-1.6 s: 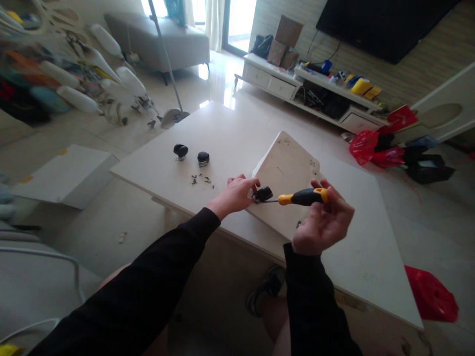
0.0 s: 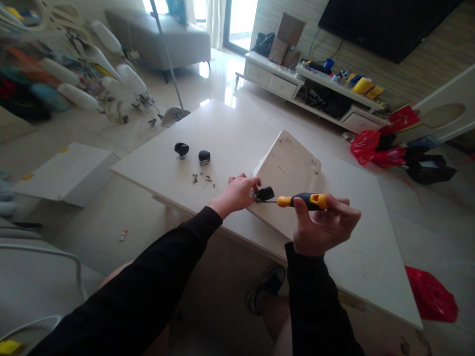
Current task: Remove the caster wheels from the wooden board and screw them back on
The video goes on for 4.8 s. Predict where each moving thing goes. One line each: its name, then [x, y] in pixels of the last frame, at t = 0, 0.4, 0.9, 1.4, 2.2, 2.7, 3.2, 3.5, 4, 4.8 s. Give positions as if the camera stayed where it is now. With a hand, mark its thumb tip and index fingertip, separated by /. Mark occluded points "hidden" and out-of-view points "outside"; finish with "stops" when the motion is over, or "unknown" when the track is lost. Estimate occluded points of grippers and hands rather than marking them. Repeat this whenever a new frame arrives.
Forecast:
yellow and black screwdriver: [296, 201] [296, 200] [302, 203] [312, 204] [316, 200] [323, 197] [323, 199] [326, 200] stops
black caster wheel: [265, 194] [265, 194] [265, 194] [265, 195] [265, 195] [265, 195] [270, 198] [274, 202] stops
left hand: [253, 198]/[261, 189] [253, 198]/[260, 189] [253, 198]/[261, 189] [222, 177]/[227, 171] [214, 188]/[215, 189] [246, 193]/[243, 192] [255, 199]/[250, 199] [254, 202]/[253, 201] [253, 196]/[261, 201] [256, 200]/[261, 205]
right hand: [292, 199]/[322, 200] [298, 206]/[324, 199] [310, 206]/[341, 203] [322, 197]/[344, 198] [329, 192]/[346, 193] [336, 194]/[356, 196] [336, 194]/[356, 196] [341, 195]/[360, 197] stops

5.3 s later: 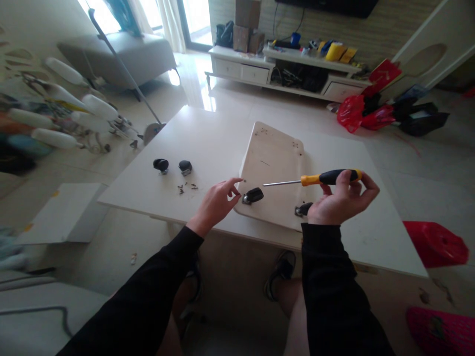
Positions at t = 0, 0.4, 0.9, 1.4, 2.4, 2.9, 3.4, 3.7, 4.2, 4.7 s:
yellow and black screwdriver: [324, 178] [297, 179] [291, 180] [294, 176] [281, 185] [277, 186] [279, 186] [273, 187] [274, 184] [277, 182]
left hand: [238, 195]/[243, 181] [242, 197]/[247, 180] [240, 196]/[250, 182] [239, 196]/[244, 182] [230, 196]/[237, 196] [231, 197]/[238, 196] [232, 194]/[238, 191] [235, 195]/[243, 189] [268, 196]/[265, 191] [270, 196]/[266, 190]
right hand: [339, 173]/[356, 175] [311, 172]/[331, 170] [301, 173]/[325, 170] [300, 174]/[328, 168] [278, 187]/[311, 174] [274, 190]/[307, 175] [275, 190]/[310, 174] [267, 192]/[300, 176] [268, 192]/[306, 175] [168, 279]/[168, 238]

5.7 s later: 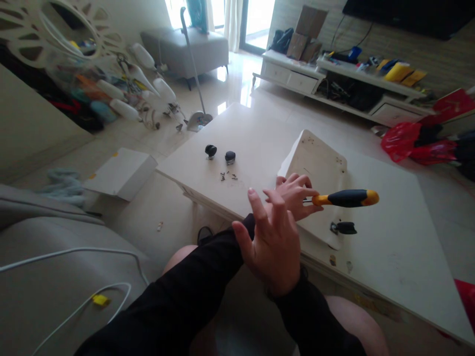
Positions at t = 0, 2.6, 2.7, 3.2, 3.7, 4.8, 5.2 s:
yellow and black screwdriver: [335, 199] [333, 196] [331, 192] [332, 189] [334, 188] stops
left hand: [326, 208]/[318, 202] [322, 206]/[318, 199] [320, 204]/[317, 197] [281, 187]/[290, 176] [275, 201]/[277, 193] stops

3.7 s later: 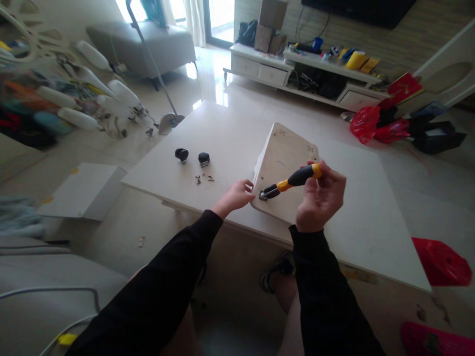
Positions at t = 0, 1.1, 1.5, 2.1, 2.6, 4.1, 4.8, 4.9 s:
yellow and black screwdriver: [295, 179] [297, 178] [297, 179] [297, 182] [296, 181] [302, 232] [302, 243] [303, 239]
right hand: [306, 180]/[318, 165] [312, 177]/[317, 163] [311, 177]/[319, 167] [301, 176]/[320, 178] [300, 177]/[319, 174] [303, 213]/[308, 215] [301, 223]/[300, 225] [304, 216]/[299, 220]

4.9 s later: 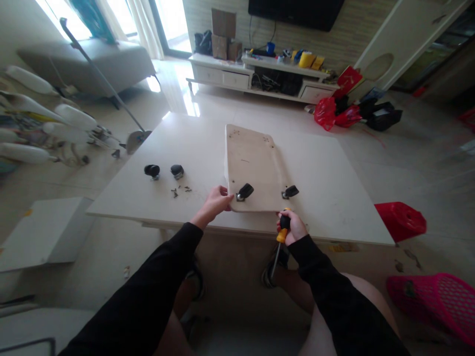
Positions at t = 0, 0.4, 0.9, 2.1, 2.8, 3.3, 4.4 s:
yellow and black screwdriver: [284, 226] [305, 215] [308, 200] [315, 176] [304, 174] [305, 175] [318, 178]
black caster wheel: [245, 192] [259, 195] [275, 198] stops
small metal screw: hidden hidden hidden [234, 190] [252, 192] [252, 191] [266, 200]
left hand: [234, 195]/[230, 193] [252, 203]/[241, 199] [203, 189]/[204, 187] [235, 189]/[234, 190] [253, 193]/[251, 185] [252, 192]/[250, 184] [254, 199]/[257, 196]
right hand: [281, 206]/[277, 210] [298, 199]/[302, 195] [303, 190]/[311, 185] [327, 166]/[326, 172] [314, 167]/[318, 171] [315, 166]/[319, 172] [329, 167]/[342, 168]

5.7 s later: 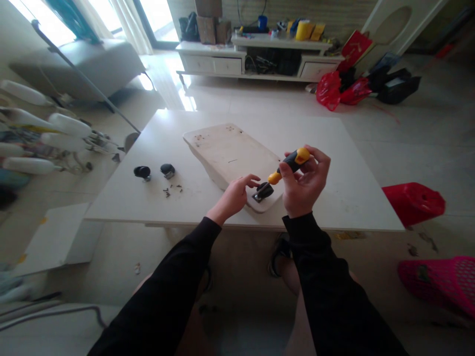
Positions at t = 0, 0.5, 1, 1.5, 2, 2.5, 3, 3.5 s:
yellow and black screwdriver: [286, 166] [274, 165] stops
right hand: [280, 162]/[303, 148] [282, 162]/[288, 147] [275, 164]/[287, 141] [277, 160]/[288, 145] [283, 161]/[292, 145] [285, 161]/[289, 144] [280, 162]/[290, 147] [281, 162]/[293, 148]

